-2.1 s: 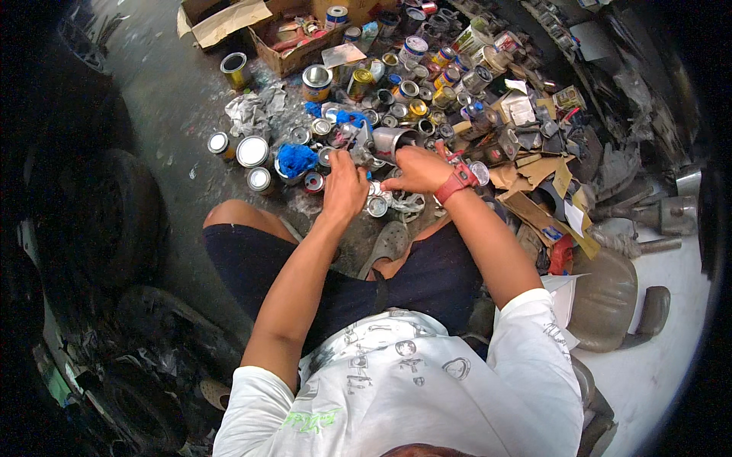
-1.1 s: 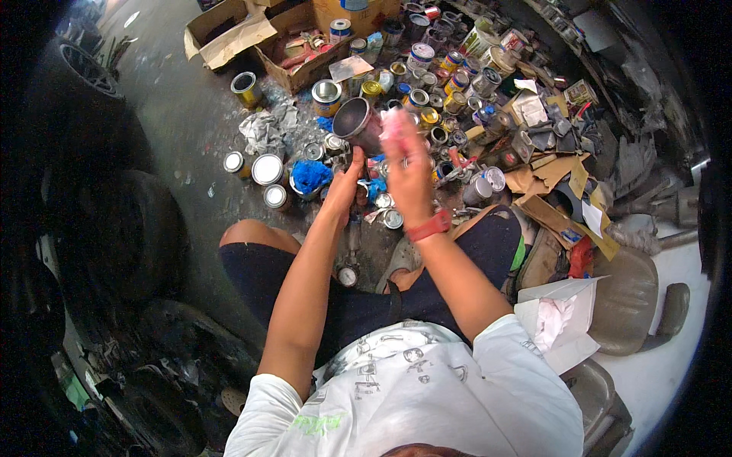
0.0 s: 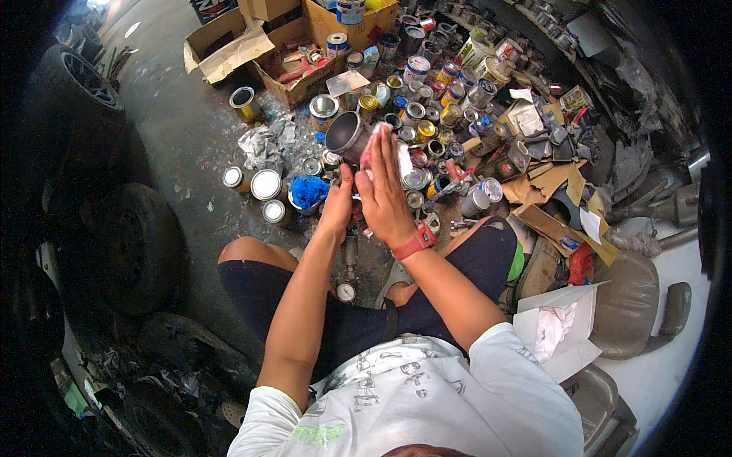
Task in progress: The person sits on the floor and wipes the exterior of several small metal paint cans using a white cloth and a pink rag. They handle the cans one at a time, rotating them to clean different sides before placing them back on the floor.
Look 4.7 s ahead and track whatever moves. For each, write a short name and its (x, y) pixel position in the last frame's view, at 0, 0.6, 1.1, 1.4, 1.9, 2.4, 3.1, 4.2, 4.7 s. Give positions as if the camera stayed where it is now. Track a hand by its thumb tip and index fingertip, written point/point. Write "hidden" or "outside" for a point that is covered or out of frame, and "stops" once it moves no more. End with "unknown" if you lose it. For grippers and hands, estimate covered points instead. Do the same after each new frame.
metal spray gun with paint cup: (349, 139) (342, 140) (378, 148) (388, 157) (378, 157) (384, 162) (374, 134) (373, 170) (378, 167)
pink and white rag: (375, 149) (367, 136) (414, 145) (421, 146) (395, 162) (411, 174) (380, 159) (378, 140) (386, 133)
left hand: (339, 162)/(363, 184) (339, 165)/(361, 193) (361, 170)/(350, 181) (370, 177)/(353, 181) (367, 180)/(351, 185) (370, 188)/(353, 184) (373, 173)/(374, 180) (384, 189)/(383, 195) (385, 189)/(386, 194)
right hand: (358, 168)/(374, 131) (372, 149)/(368, 116) (417, 138)/(407, 122) (410, 152)/(413, 143) (386, 162)/(397, 158) (397, 185)/(395, 174) (398, 187)/(376, 170) (393, 169)/(375, 150) (398, 171)/(384, 159)

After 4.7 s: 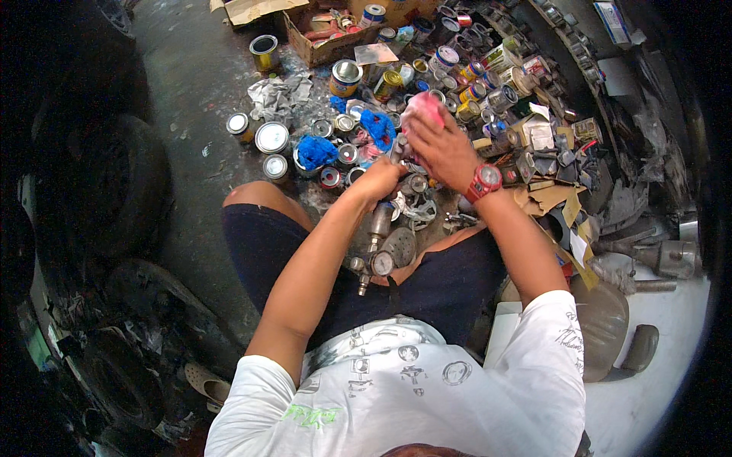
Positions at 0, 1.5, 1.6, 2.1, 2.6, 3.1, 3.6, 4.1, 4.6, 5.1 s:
metal spray gun with paint cup: (403, 144) (415, 120) (420, 125) (418, 159) (423, 196) (395, 182) (396, 185) (400, 185) (343, 153) (380, 175)
pink and white rag: (422, 112) (445, 164) (460, 160) (438, 196) (418, 167) (421, 169) (417, 162) (415, 159) (424, 152) (407, 144)
left hand: (405, 167)/(404, 172) (375, 155)/(369, 124) (379, 158)/(376, 127) (402, 161)/(390, 149) (401, 185)/(392, 173) (376, 178)/(367, 165) (374, 180)/(366, 167) (378, 178)/(370, 165) (342, 164)/(348, 168) (369, 174)/(367, 163)
right hand: (424, 153)/(414, 137) (469, 150)/(454, 135) (476, 149)/(466, 134) (445, 161)/(432, 160) (424, 160)/(419, 163) (414, 158)/(410, 167) (414, 157)/(411, 163) (415, 157)/(412, 164) (428, 142)/(420, 143) (412, 149)/(408, 155)

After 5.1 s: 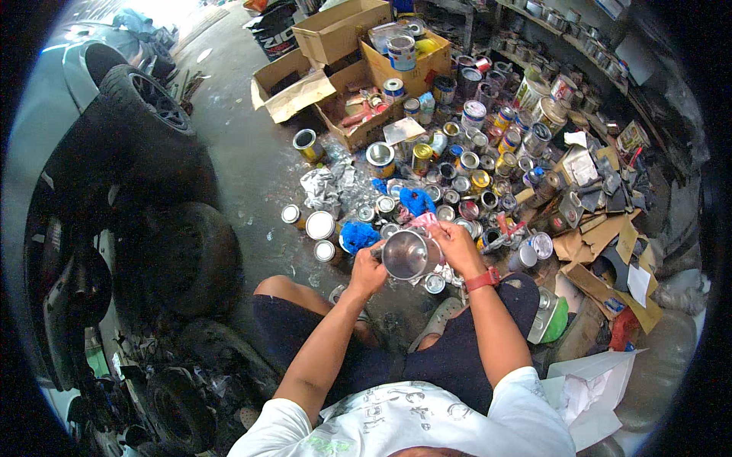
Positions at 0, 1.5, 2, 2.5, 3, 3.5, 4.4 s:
metal spray gun with paint cup: (406, 255) (426, 262) (429, 273) (368, 237) (353, 228) (371, 214) (380, 207)
pink and white rag: (427, 223) (445, 239) (450, 246) (449, 261) (441, 236) (406, 240) (409, 231)
left hand: (394, 256)/(394, 245) (404, 257)/(394, 247) (408, 260)/(402, 247) (370, 236)/(377, 234) (367, 232)/(378, 240) (364, 230)/(385, 235) (378, 228)/(394, 240)
right hand: (429, 228)/(431, 232) (434, 239)/(440, 237) (441, 229)/(435, 235) (441, 230)/(431, 234) (445, 221)/(437, 215) (407, 237)/(409, 210) (410, 235)/(413, 216)

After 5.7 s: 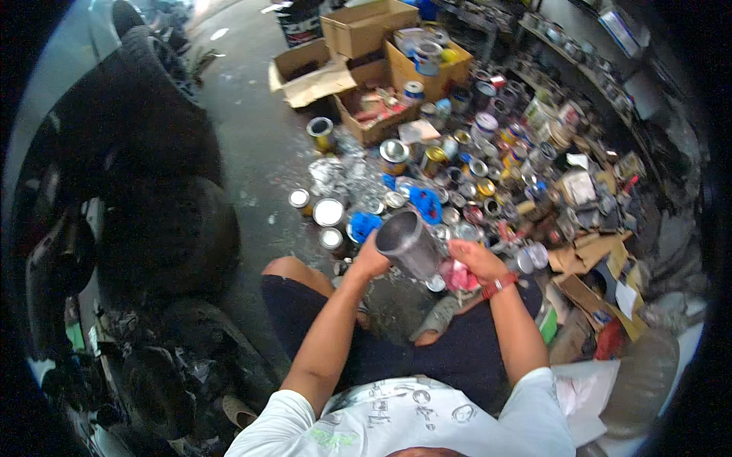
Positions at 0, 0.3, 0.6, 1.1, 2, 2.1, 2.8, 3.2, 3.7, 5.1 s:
metal spray gun with paint cup: (411, 246) (401, 242) (401, 226) (369, 227) (403, 214) (419, 219) (409, 207) (420, 218) (453, 219) (483, 249)
pink and white rag: (461, 275) (449, 276) (451, 267) (441, 264) (471, 222) (476, 223) (482, 352) (496, 334) hidden (537, 325)
rectangular black GOLD tin: (539, 323) (539, 323) (539, 323) (539, 323) (539, 323) (539, 323) (539, 323) (537, 306) (542, 276) (534, 282)
left hand: (399, 247)/(401, 232) (403, 244)/(405, 227) (403, 230)/(401, 219) (361, 227)/(361, 225) (387, 219)/(377, 216) (401, 222)/(384, 222) (395, 216)/(394, 228) (406, 231)/(394, 246) (438, 235)/(416, 234) (452, 252)/(444, 252)
right hand: (446, 244)/(441, 248) (431, 262)/(426, 257) (440, 246)/(442, 239) (425, 238)/(421, 225) (476, 200)/(482, 185) (476, 202)/(483, 182) (497, 332)/(513, 348) (510, 315)/(533, 333) (543, 304)/(572, 260) (528, 310)/(559, 277)

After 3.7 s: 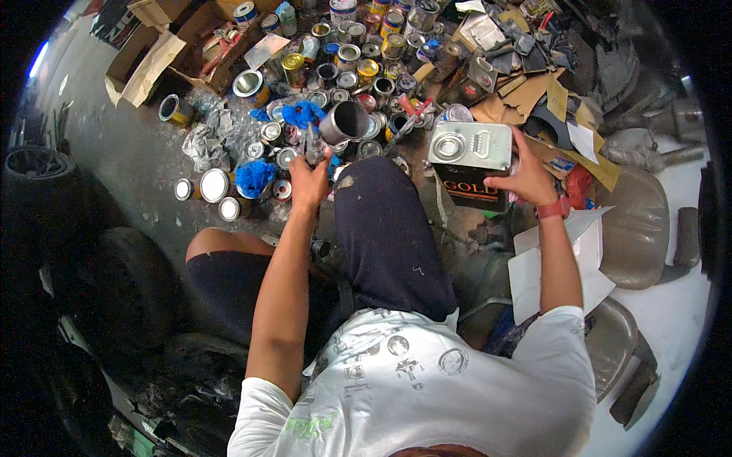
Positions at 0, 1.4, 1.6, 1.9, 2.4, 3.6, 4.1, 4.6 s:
metal spray gun with paint cup: (342, 125) (393, 141) (375, 132) (297, 118) (220, 116) (228, 136) (214, 137) (210, 139)
pink and white rag: hidden (493, 204) (476, 221) (463, 220) (464, 242) (290, 105) (270, 113) (276, 106)
rectangular black GOLD tin: (471, 163) (469, 163) (478, 176) (478, 192) (483, 187) stops
left hand: (332, 151)/(311, 159) (358, 160)/(352, 162) (344, 149)/(346, 157) (284, 143)/(300, 156) (214, 148)/(246, 149) (226, 155)/(253, 153) (216, 155)/(241, 149) (213, 157)/(243, 152)
right hand: (489, 182)/(507, 122) (474, 191)/(498, 142) (470, 193)/(503, 177) (470, 195)/(502, 212) (476, 217)/(461, 217) (291, 95)/(291, 97) (272, 122)/(264, 106) (277, 109)/(268, 103)

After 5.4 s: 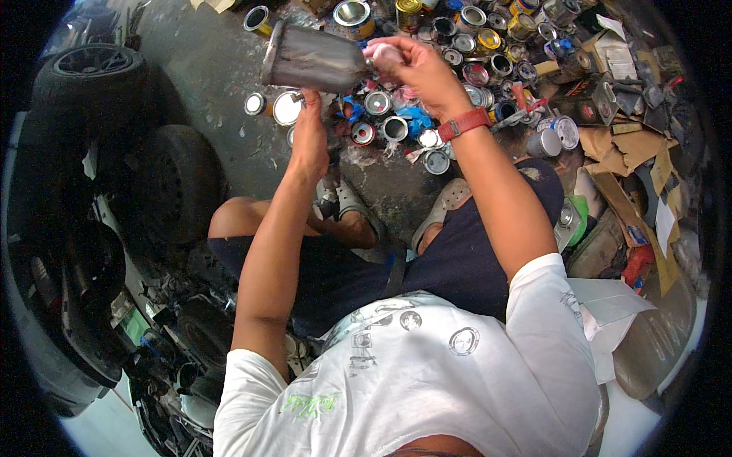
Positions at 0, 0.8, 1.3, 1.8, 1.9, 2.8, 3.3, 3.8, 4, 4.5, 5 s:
metal spray gun with paint cup: (315, 62) (327, 63) (396, 83) (361, 74) (373, 80) (312, 72) (356, 83) (387, 133) (390, 134) (385, 119) (406, 89)
pink and white rag: (385, 57) (393, 59) (413, 46) (408, 49) (404, 47) (392, 48) (478, 46) (506, 48) (505, 47) (483, 42) (401, 54)
left hand: (305, 84)/(338, 87) (311, 89)/(342, 90) (357, 99)/(355, 89) (334, 94)/(328, 77) (343, 103)/(336, 91) (306, 95)/(331, 85) (341, 109)/(364, 113) (385, 158)/(360, 157) (385, 159)/(362, 157) (385, 145)/(361, 144) (407, 131)/(359, 98)
right hand: (376, 54)/(375, 45) (386, 51)/(383, 41) (406, 46)/(401, 41) (404, 42)/(401, 33) (400, 42)/(391, 36) (375, 43)/(383, 37) (481, 27)/(486, 16) (517, 37)/(516, 28) (515, 35)/(517, 28) (492, 29)/(494, 22) (403, 64)/(394, 45)

